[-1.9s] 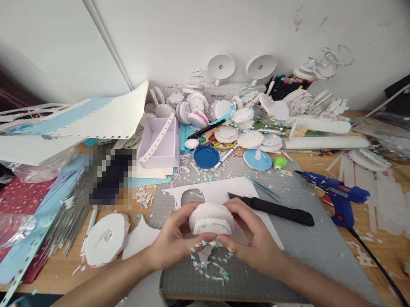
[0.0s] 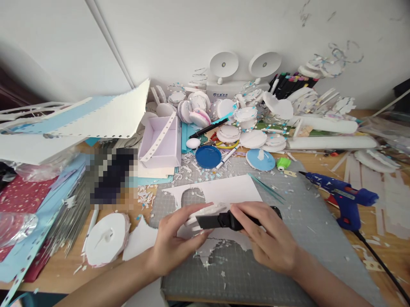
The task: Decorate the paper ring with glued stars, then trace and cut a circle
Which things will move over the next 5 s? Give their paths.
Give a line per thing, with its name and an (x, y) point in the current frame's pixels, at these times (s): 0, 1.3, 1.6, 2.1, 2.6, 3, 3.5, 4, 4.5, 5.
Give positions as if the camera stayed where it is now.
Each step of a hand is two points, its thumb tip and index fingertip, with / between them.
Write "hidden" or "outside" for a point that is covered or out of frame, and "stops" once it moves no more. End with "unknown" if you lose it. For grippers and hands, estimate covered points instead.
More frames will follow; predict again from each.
white foam disc stack with star ring: (206, 213) (203, 219) (203, 219) (193, 219) (194, 224) (204, 223) (203, 224) (205, 227) (202, 220) (206, 219)
black utility knife: (236, 220) (276, 192) (257, 210) (248, 219) (250, 220) (265, 205) (258, 205) (265, 216) (268, 218) (231, 229)
white foam sheet with circular cutouts: (219, 194) (219, 194) (219, 194) (219, 194) (219, 194) (219, 194) (222, 199) (214, 198) (231, 218) (220, 197)
left hand: (204, 231)/(208, 207) (205, 217)/(205, 206) (193, 209)/(213, 214) (183, 207)/(202, 219) (185, 218)/(198, 228) (208, 237)/(208, 214) (203, 245)/(201, 220) (206, 238)/(212, 217) (207, 235)/(204, 223) (206, 237)/(207, 216)
right hand: (247, 223)/(232, 207) (286, 196)/(271, 178) (257, 188)/(246, 184) (239, 202)/(234, 197) (242, 199)/(237, 198) (261, 192)/(258, 186) (243, 201)/(246, 195) (254, 221)/(245, 201) (257, 218)/(248, 209) (227, 235)/(228, 222)

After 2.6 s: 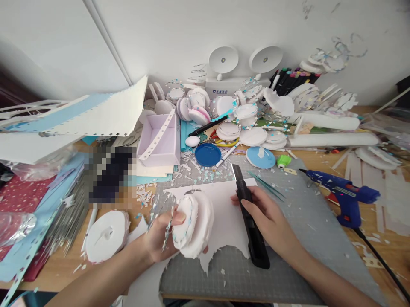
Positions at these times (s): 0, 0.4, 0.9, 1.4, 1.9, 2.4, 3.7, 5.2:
white foam disc stack with star ring: (193, 223) (204, 222) (203, 223) (204, 226) (202, 218) (206, 218) (206, 216) (208, 228)
black utility knife: (250, 218) (265, 203) (258, 203) (265, 213) (268, 216) (232, 227) (231, 225) (250, 209)
white foam sheet with circular cutouts: (221, 213) (221, 213) (221, 198) (214, 197) (230, 216) (219, 196) stops
left hand: (184, 217)/(197, 227) (208, 236)/(207, 213) (202, 243)/(200, 219) (206, 237)/(212, 215) (207, 234)/(203, 222) (206, 235)/(207, 215) (208, 235)/(206, 218) (209, 237)/(210, 218)
right hand: (242, 198)/(237, 196) (261, 191)/(258, 184) (243, 199)/(246, 193) (254, 219)/(245, 200) (257, 216)/(248, 207) (227, 234)/(228, 221) (224, 230)/(224, 218) (241, 212)/(241, 206)

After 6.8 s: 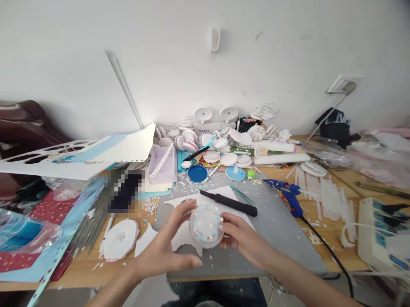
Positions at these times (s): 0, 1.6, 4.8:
black utility knife: (231, 203) (215, 195) (251, 190)
white foam sheet with circular cutouts: (186, 226) (186, 226) (184, 204)
left hand: (199, 264)/(196, 202) (169, 259)/(182, 221) unknown
right hand: (214, 223)/(212, 225) (219, 188)/(215, 181) (217, 194)/(211, 193)

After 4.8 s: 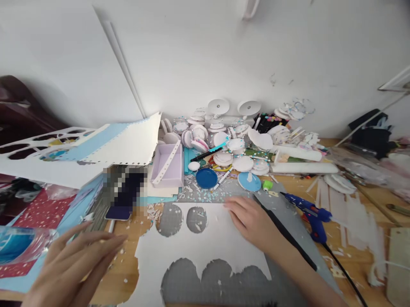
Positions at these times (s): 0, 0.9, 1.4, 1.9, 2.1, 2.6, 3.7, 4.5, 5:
white foam sheet with circular cutouts: (202, 246) (209, 245) (202, 249) (192, 250) stops
dark blue round lid: (206, 177) (237, 180) (225, 231) (225, 235) stops
smartphone: (126, 196) (126, 196) (126, 196) (126, 196) (126, 196) (126, 196) (131, 187) (128, 195) (127, 197)
right hand: (232, 211)/(224, 208) (245, 180)/(239, 181) (226, 249)/(219, 217) (228, 252)/(218, 223) stops

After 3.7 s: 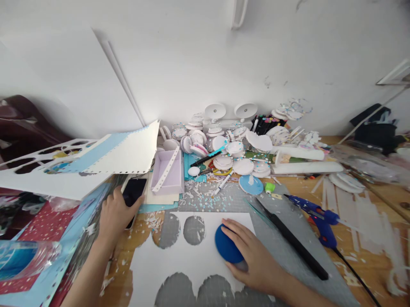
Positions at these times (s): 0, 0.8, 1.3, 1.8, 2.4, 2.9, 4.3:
smartphone: (133, 196) (129, 204) stops
left hand: (143, 196)/(122, 187) (119, 198)/(129, 199) (116, 205)/(128, 202) (115, 198)/(125, 195) (116, 202)/(125, 196) (114, 218)/(126, 214) (124, 210)/(114, 227)

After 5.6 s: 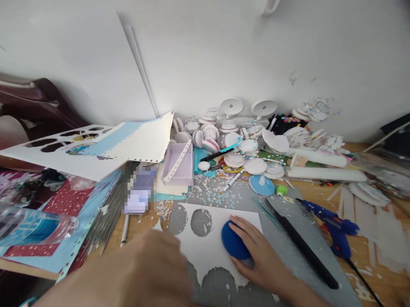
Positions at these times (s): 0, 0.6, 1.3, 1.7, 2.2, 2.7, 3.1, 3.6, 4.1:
dark blue round lid: (236, 239) (237, 239) (236, 239) (236, 239) (236, 239) (235, 234) (231, 227) stops
smartphone: (140, 193) (140, 193) (140, 193) (140, 193) (143, 189) (132, 202) (136, 217) (143, 222) (150, 221)
right hand: (238, 254)/(228, 227) (237, 255)/(229, 226) (237, 254)/(229, 226) (237, 254)/(229, 226) (237, 254)/(228, 226) (236, 252)/(227, 223) (201, 269)/(186, 235) (165, 285)/(152, 240) (174, 267)/(162, 226)

